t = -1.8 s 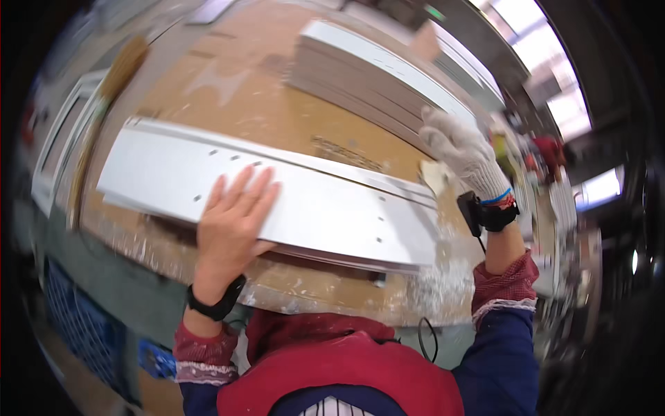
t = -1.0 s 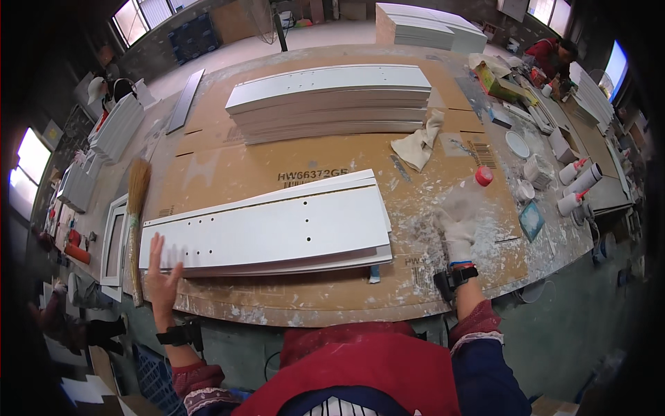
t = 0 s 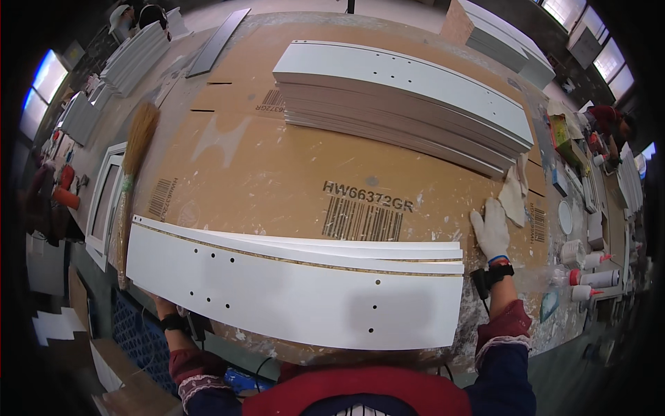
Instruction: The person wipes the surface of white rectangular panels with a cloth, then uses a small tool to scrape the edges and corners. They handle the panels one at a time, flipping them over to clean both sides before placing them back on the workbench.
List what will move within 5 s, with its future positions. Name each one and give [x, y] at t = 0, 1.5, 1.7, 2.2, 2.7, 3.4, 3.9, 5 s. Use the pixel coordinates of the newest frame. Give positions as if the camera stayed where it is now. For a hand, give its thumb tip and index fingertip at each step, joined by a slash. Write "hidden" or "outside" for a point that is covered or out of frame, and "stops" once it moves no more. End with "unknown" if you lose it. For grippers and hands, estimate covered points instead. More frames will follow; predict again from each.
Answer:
white panel with groove and holes: [291, 293] [403, 188] [403, 188] [400, 196] [404, 209] [408, 222] [401, 227] [381, 249]
stack of white panels: [301, 255] [359, 202] stops
beige cloth: [514, 192] [514, 192] [514, 192] [514, 192] [514, 192] [514, 192] [514, 192] [548, 213]
left hand: [159, 283]/[158, 275] [222, 237]/[239, 230] [227, 271]/[233, 262] [241, 195]/[228, 178] [214, 231]/[203, 216] [221, 279]/[234, 272] [231, 304]/[238, 285] [272, 354]/[274, 316]
right hand: [472, 214]/[485, 200] [516, 284]/[507, 270] [449, 324]/[455, 306] [413, 336]/[428, 317] [482, 308]/[495, 293] [470, 335]/[474, 326] [565, 297]/[563, 287] [550, 206]/[551, 203]

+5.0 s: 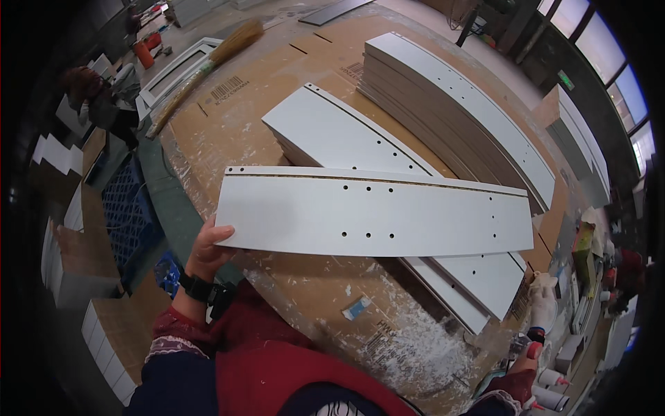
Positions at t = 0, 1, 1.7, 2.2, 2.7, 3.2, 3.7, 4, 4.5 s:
white panel with groove and holes: [379, 215] [395, 238] [405, 241] [446, 253] [370, 253] [335, 255] [343, 267] [352, 267] [362, 250]
beige cloth: [538, 281] [436, 224] [212, 235] [262, 203] [300, 239] [438, 235] [484, 227] [218, 241] [430, 310]
left hand: [236, 222]/[261, 201] [265, 259]/[289, 233] [224, 214]/[279, 214] [294, 260]/[327, 235] [226, 268]/[258, 249] [187, 266]/[216, 248] [196, 279]/[224, 253] [210, 291]/[246, 256] [218, 283]/[252, 261]
right hand: [543, 298]/[545, 297] [493, 216]/[502, 213] [258, 244]/[259, 220] [373, 220]/[386, 199] [366, 240]/[372, 240] [452, 234]/[453, 228] [520, 225]/[527, 219] [339, 252]/[343, 231] [502, 274]/[512, 276]

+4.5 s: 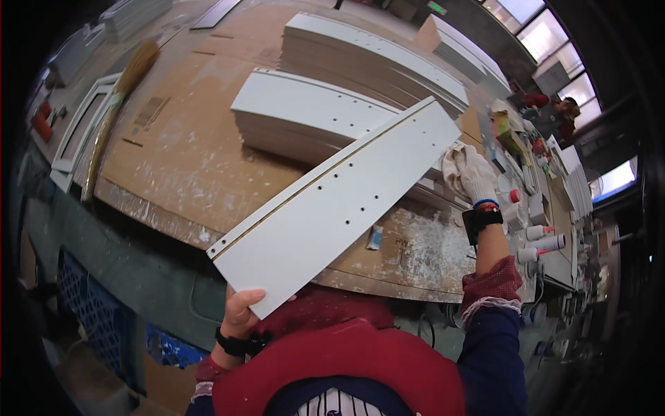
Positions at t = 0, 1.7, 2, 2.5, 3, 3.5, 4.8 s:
white panel with groove and holes: [341, 200] [309, 192] [319, 191] [307, 193] [292, 206] [282, 215] [293, 162]
beige cloth: [455, 168] [336, 147] [417, 103] [362, 157] [362, 125] [342, 135] [418, 228]
left hand: [262, 293]/[273, 254] [225, 293]/[226, 261] [226, 290]/[231, 259] [194, 284]/[214, 259] [201, 274]/[214, 252] [183, 279]/[210, 256] [193, 288]/[204, 269]
right hand: [456, 156]/[462, 155] [342, 138]/[341, 127] [420, 98]/[426, 91] [368, 148]/[366, 133] [357, 134]/[352, 96] [342, 140]/[333, 107] [468, 251]/[472, 247]

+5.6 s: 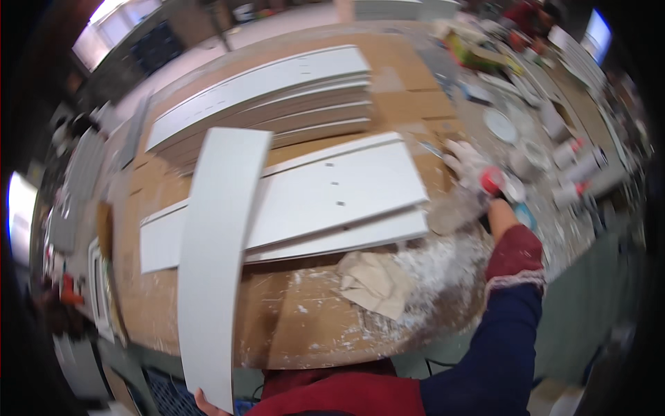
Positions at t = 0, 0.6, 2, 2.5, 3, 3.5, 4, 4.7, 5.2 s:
white panel with groove and holes: [213, 255] [250, 243] hidden [257, 288] [267, 286] [265, 284] [257, 285] [274, 282] [246, 319]
thin metal scraper blade: [430, 148] [446, 148] [258, 148] [248, 310] [331, 121] [313, 149] [252, 259] [318, 144] [292, 159]
right hand: [454, 166]/[451, 149] [451, 164]/[457, 167] [260, 167]/[267, 159] [263, 321]/[264, 314] [334, 153]/[348, 144] [321, 175]/[329, 163] [259, 274]/[260, 269] [310, 160]/[320, 155] [284, 184]/[289, 171]

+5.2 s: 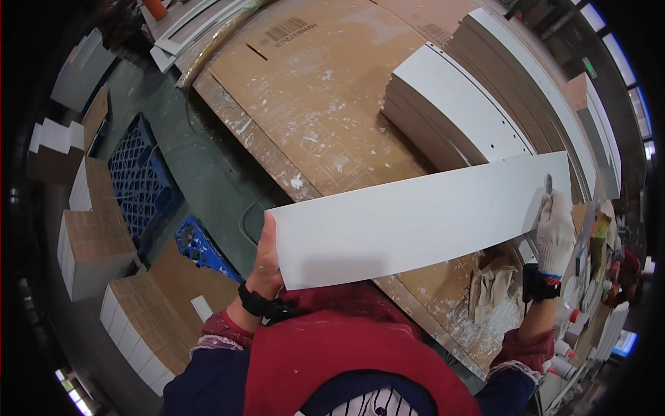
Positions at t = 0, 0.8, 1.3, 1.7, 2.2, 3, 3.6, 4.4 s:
white panel with groove and holes: [421, 224] [426, 228] [421, 234] [412, 234] [415, 225] [427, 227] [439, 204] [423, 202]
thin metal scraper blade: [549, 185] [342, 253] [350, 256] [341, 256] [331, 256] [327, 301] [400, 253] [535, 216]
left hand: [262, 211]/[308, 208] [288, 207]/[348, 204] [305, 224]/[351, 214] [291, 212]/[345, 207] [284, 205]/[339, 199] [279, 201]/[333, 194] [273, 222]/[300, 216] [247, 221]/[272, 215]
right hand: [547, 198]/[551, 194] [367, 272]/[355, 253] [377, 276]/[361, 250] [363, 302]/[347, 289] [361, 271]/[354, 255] [353, 318]/[348, 308] [411, 275]/[410, 259] [537, 238]/[540, 226]

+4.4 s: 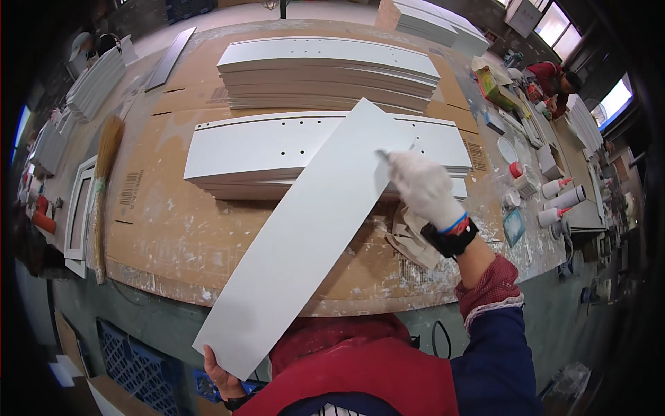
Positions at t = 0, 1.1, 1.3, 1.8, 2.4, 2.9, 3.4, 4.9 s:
white panel with groove and holes: [310, 227] [319, 234] [326, 232] [322, 246] [333, 218] [346, 180] [338, 176] [350, 188]
beige cloth: [412, 239] [412, 239] [412, 239] [412, 239] [412, 239] [419, 230] [383, 232] [448, 229]
thin metal scraper blade: [382, 155] [403, 211] [401, 209] [392, 211] [353, 329] [387, 262] stops
left hand: [204, 343]/[217, 327] [298, 345]/[306, 331] [306, 339]/[314, 324] [291, 350]/[288, 305] [294, 326]/[295, 295] [310, 302]/[309, 275] [289, 308]/[298, 284] [316, 307]/[316, 279]
right hand: [404, 167]/[399, 155] [403, 222]/[396, 226] [402, 220]/[398, 223] [394, 220]/[389, 223] [375, 329]/[369, 322] [425, 262]/[431, 244] [383, 273]/[382, 261] [408, 232]/[402, 239]

